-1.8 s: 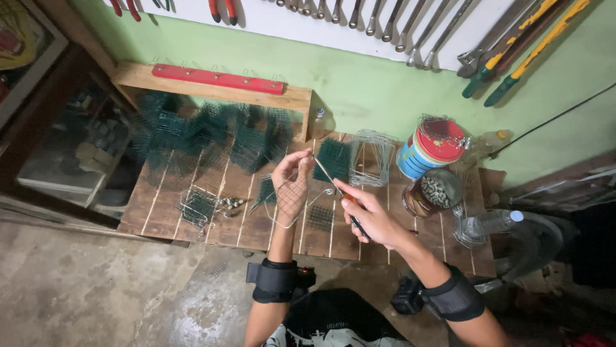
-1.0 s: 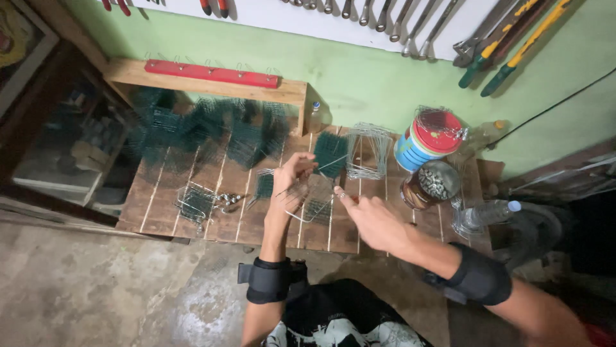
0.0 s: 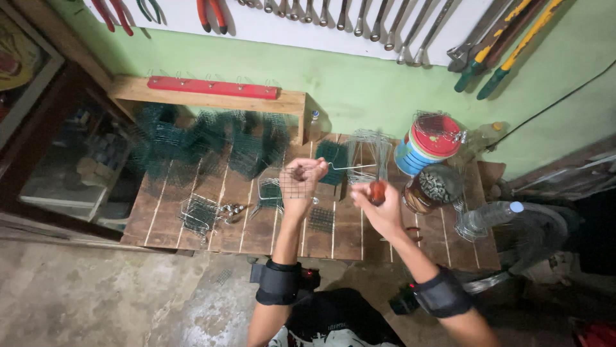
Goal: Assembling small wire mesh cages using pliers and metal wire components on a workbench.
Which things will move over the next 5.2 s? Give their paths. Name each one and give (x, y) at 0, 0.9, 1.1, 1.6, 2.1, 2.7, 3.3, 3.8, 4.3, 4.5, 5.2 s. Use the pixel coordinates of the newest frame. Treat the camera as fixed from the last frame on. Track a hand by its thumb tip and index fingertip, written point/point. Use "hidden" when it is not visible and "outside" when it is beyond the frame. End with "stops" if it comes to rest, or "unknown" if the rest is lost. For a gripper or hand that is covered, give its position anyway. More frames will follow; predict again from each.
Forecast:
orange and black screwdriver-like tool: (377, 187) (374, 156) (373, 156) (341, 176) (360, 156) (364, 157) (363, 161) (387, 162) (421, 169) (410, 184) (389, 203)
bent wire frame with mesh panel: (289, 184) (327, 215) (334, 219) (329, 226) (292, 170) (294, 168) (316, 193) (372, 213) (371, 194) (368, 196) (382, 187)
left hand: (321, 166)/(319, 163) (336, 178)/(338, 167) (336, 180)/(334, 170) (332, 194)/(329, 180) (328, 179)/(330, 174) (330, 171)/(328, 175) (331, 171)/(328, 173) (348, 185)/(350, 163) (335, 174)/(337, 159) (338, 173)/(339, 159) (352, 168)/(349, 157)
right hand: (355, 194)/(359, 188) (350, 170)/(358, 163) (349, 173)/(356, 165) (341, 187)/(340, 172) (346, 180)/(345, 171) (347, 178)/(352, 174) (346, 175)/(352, 171) (358, 168)/(366, 162) (397, 172)/(402, 165) (396, 187)/(398, 182) (384, 218)/(384, 207)

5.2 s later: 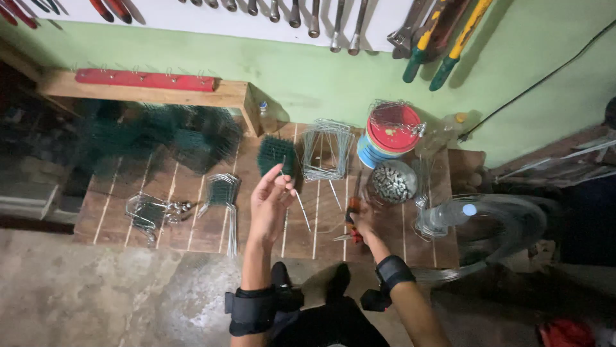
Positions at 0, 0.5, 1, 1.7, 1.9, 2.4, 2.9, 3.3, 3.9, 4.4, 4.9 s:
orange and black screwdriver-like tool: (354, 200) (333, 188) stops
bent wire frame with mesh panel: (317, 200) (329, 204) (329, 209) (332, 212) (331, 213) (327, 213) (326, 214) (319, 210) (321, 168) (295, 200) (280, 210)
small silver metal weight: hidden hidden hidden hidden hidden hidden hidden (397, 165) (379, 139) (324, 162) (302, 166)
left hand: (281, 180)/(281, 166) (292, 186)/(288, 171) (290, 195)/(283, 180) (295, 201)/(287, 186) (293, 203)/(285, 188) (288, 207)/(280, 192) (286, 206)/(278, 190) (278, 198)/(272, 184) (283, 149)/(281, 135) (268, 179)/(270, 163) (259, 184)/(263, 167)
right hand: (351, 214)/(353, 202) (386, 179)/(383, 175) (389, 189)/(382, 186) (384, 187)/(376, 172) (382, 186)/(379, 177) (385, 185)/(380, 176) (384, 184)/(381, 179) (395, 166)/(397, 158) (378, 146)/(392, 130) (323, 170)/(330, 158) (300, 174)/(307, 160)

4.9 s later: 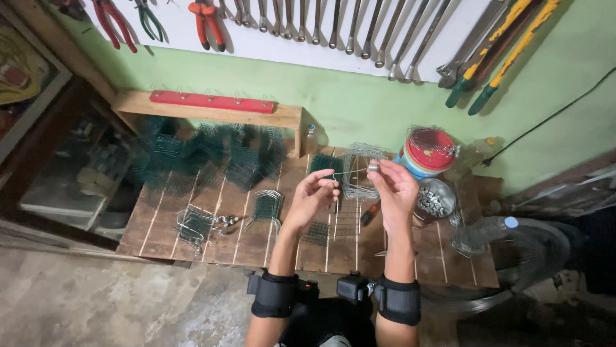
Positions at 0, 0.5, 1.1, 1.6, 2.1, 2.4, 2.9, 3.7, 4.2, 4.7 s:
bent wire frame with mesh panel: (346, 209) (348, 207) (361, 196) (375, 194) (367, 198) (363, 203) (354, 209) (348, 207) stops
small silver metal weight: (373, 167) (394, 173) (434, 188) hidden hidden hidden hidden hidden hidden hidden
left hand: (329, 185)/(332, 171) (329, 182)/(331, 167) (335, 171)/(334, 160) (346, 175)/(342, 164) (336, 177)/(330, 167) (334, 186)/(328, 177) (324, 191)/(318, 181) (316, 190)/(308, 180) stops
right hand: (372, 174)/(378, 163) (392, 179)/(398, 167) (431, 190)/(440, 184) (414, 196)/(414, 192) (410, 207)/(411, 202) (408, 204)/(405, 197) (410, 201)/(406, 197) (409, 200)/(403, 196) (399, 197)/(391, 191) (412, 189)/(401, 184)

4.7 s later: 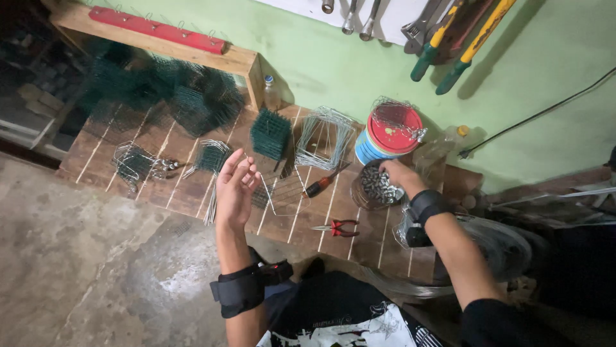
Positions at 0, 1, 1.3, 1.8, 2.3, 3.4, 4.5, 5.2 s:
bent wire frame with mesh panel: (282, 190) (292, 186) (290, 177) (284, 152) (267, 175) (270, 203) (272, 195) (262, 196)
small silver metal weight: hidden hidden (386, 163) (352, 139) (317, 145) (283, 141) (251, 141) hidden
left hand: (244, 163)/(241, 151) (256, 158)/(255, 144) (254, 146)/(254, 132) (248, 121)/(249, 104) (242, 143)/(248, 129) (251, 161)/(264, 150) (241, 155)/(254, 133) (232, 143)/(245, 141)
right hand: (390, 176)/(380, 169) (375, 189)/(375, 180) (383, 170)/(387, 155) (352, 146)/(355, 130) (313, 151)/(321, 138) (284, 148)/(294, 136) (265, 161)/(298, 133) (264, 166)/(271, 174)

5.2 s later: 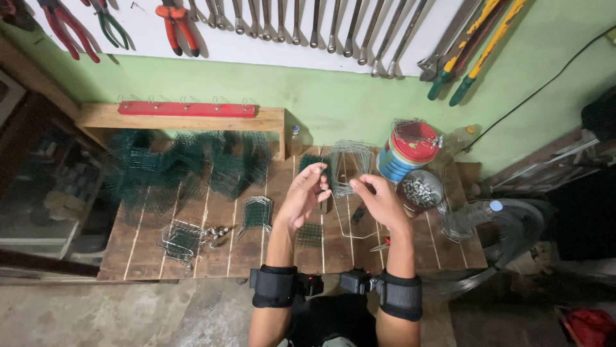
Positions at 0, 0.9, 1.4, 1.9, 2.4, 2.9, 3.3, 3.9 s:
orange and black screwdriver-like tool: (362, 209) (362, 209) (362, 209) (362, 209) (361, 204) (381, 212) (404, 174) (400, 161)
bent wire frame with mesh panel: (354, 209) (337, 217) (333, 222) (299, 222) (309, 226) (327, 222) (335, 216) (307, 231)
left hand: (316, 171)/(324, 167) (306, 171)/(312, 163) (293, 176)/(300, 181) (270, 181)/(271, 179) (267, 180)/(276, 189) (280, 175)/(287, 186) (292, 168)/(302, 171) (320, 176)/(319, 157)
right hand: (352, 183)/(354, 189) (334, 191)/(337, 200) (331, 195)/(332, 203) (365, 195)/(367, 194) (349, 214)/(353, 204) (375, 214)/(381, 214) (421, 178)/(421, 178) (405, 184)/(393, 168)

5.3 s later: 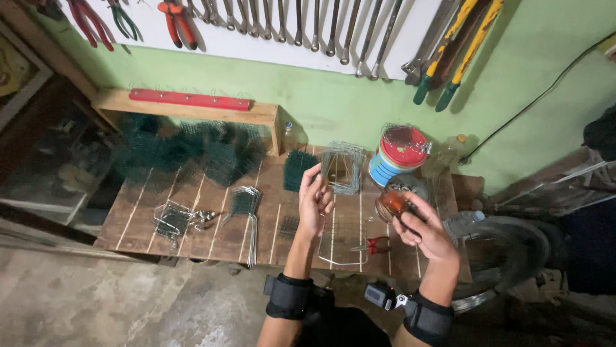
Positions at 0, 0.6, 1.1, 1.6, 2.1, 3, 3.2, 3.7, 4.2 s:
orange and black screwdriver-like tool: (387, 198) (390, 200) (385, 210) (385, 210) (385, 211) (389, 198) (386, 203) (385, 199) (384, 206)
bent wire frame with mesh panel: (343, 236) (338, 249) (338, 254) (337, 256) (332, 258) (346, 239) (344, 249) (351, 231) (354, 240)
left hand: (320, 177)/(322, 165) (335, 178)/(338, 167) (335, 183)/(338, 175) (336, 185)/(340, 181) (337, 190)/(343, 185) (336, 182)/(340, 176) stops
right hand: (406, 215)/(398, 196) (417, 209)/(400, 206) (412, 213)/(394, 213) (411, 212)/(393, 216) (390, 219)/(380, 207) (384, 204)/(382, 183) (392, 210)/(372, 192) (389, 207)/(378, 184) (389, 216)/(374, 192)

